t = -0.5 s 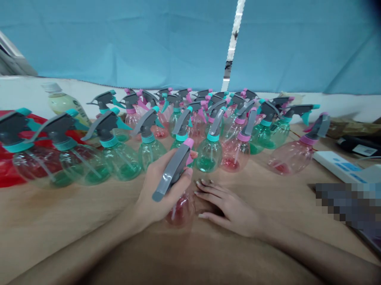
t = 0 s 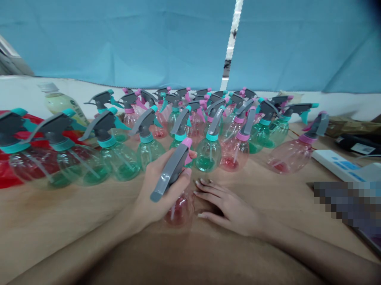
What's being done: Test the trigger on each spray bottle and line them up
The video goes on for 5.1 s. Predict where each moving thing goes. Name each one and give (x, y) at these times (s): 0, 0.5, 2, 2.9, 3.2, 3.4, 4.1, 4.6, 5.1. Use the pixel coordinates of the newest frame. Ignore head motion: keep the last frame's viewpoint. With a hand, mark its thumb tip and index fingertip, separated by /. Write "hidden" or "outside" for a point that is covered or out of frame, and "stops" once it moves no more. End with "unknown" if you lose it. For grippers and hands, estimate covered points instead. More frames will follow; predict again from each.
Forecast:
pink spray bottle with grey trigger head: (178, 194) (178, 195) (177, 201) (239, 194) (277, 188) (292, 177) (266, 148) stops
left hand: (189, 170)/(195, 157) (188, 172)/(194, 157) (192, 173)/(195, 170) (259, 171)/(254, 161) (313, 168)/(301, 151) (308, 179)/(297, 144) (253, 190)/(254, 178) (251, 191)/(257, 179) (250, 188)/(256, 180)

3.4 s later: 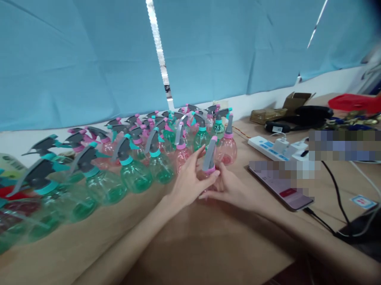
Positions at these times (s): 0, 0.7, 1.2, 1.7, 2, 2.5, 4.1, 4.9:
pink spray bottle with grey trigger head: (211, 174) (205, 153) stops
pink spray bottle with grey trigger head: (227, 145) (227, 145) (227, 145) (227, 145) (229, 145) (221, 180) (121, 222) (115, 225)
left hand: (216, 173)/(207, 149) (199, 192)/(200, 180) (198, 193)/(201, 181) (197, 191)/(201, 182) (197, 191)/(201, 183) (199, 197)/(196, 181) (117, 203)/(127, 183) (111, 206)/(120, 199)
right hand: (203, 196)/(203, 167) (203, 160)/(206, 141) (207, 159)/(211, 139) (221, 150)/(231, 133) (222, 152)/(227, 138) (210, 195)/(223, 173) (154, 236)/(150, 211) (156, 234)/(150, 211)

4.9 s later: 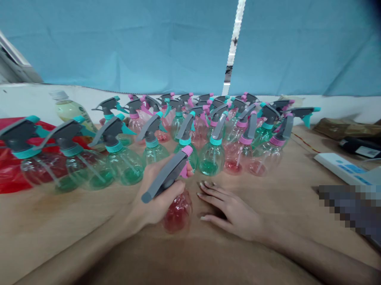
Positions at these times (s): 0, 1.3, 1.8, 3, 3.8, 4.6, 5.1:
left hand: (180, 180)/(190, 176) (186, 178)/(192, 156) (185, 177)/(192, 161) (182, 178)/(187, 174) (184, 176)/(193, 159) (186, 175)/(194, 159) (186, 173)/(191, 156)

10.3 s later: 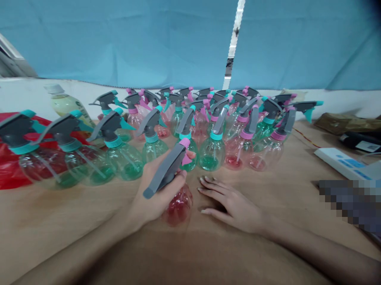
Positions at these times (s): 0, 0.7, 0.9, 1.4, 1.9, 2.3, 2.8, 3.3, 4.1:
pink spray bottle with grey trigger head: (177, 194) (177, 194) (177, 194) (177, 195) (176, 198) (183, 199) (289, 207) outside (325, 145)
left hand: (184, 172)/(192, 154) (185, 172)/(193, 155) (185, 173)/(193, 155) (180, 175)/(192, 166) (183, 175)/(191, 164) (184, 173)/(193, 151) (255, 170)/(259, 158) (367, 185)/(339, 138) (272, 202)/(274, 184)

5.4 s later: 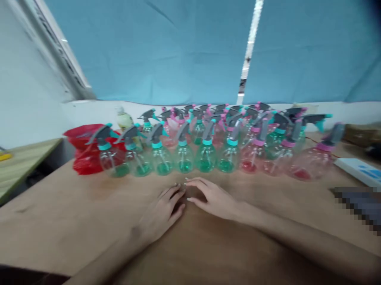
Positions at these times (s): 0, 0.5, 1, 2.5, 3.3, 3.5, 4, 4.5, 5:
green spray bottle with grey trigger head: (111, 156) (111, 156) (119, 161) (188, 187) (191, 184) stops
left hand: (182, 204)/(185, 192) (94, 176)/(90, 172) (115, 166)/(103, 156) (196, 169)/(204, 155) (198, 164)/(202, 163) (199, 164)/(205, 160) (200, 161)/(206, 150) stops
right hand: (192, 199)/(184, 185) (126, 200)/(119, 191) (119, 201)/(114, 190) (195, 215)/(190, 173) (218, 196)/(212, 181) (218, 195)/(211, 183) (217, 194)/(210, 186) (212, 203)/(206, 192) (212, 205)/(205, 191)

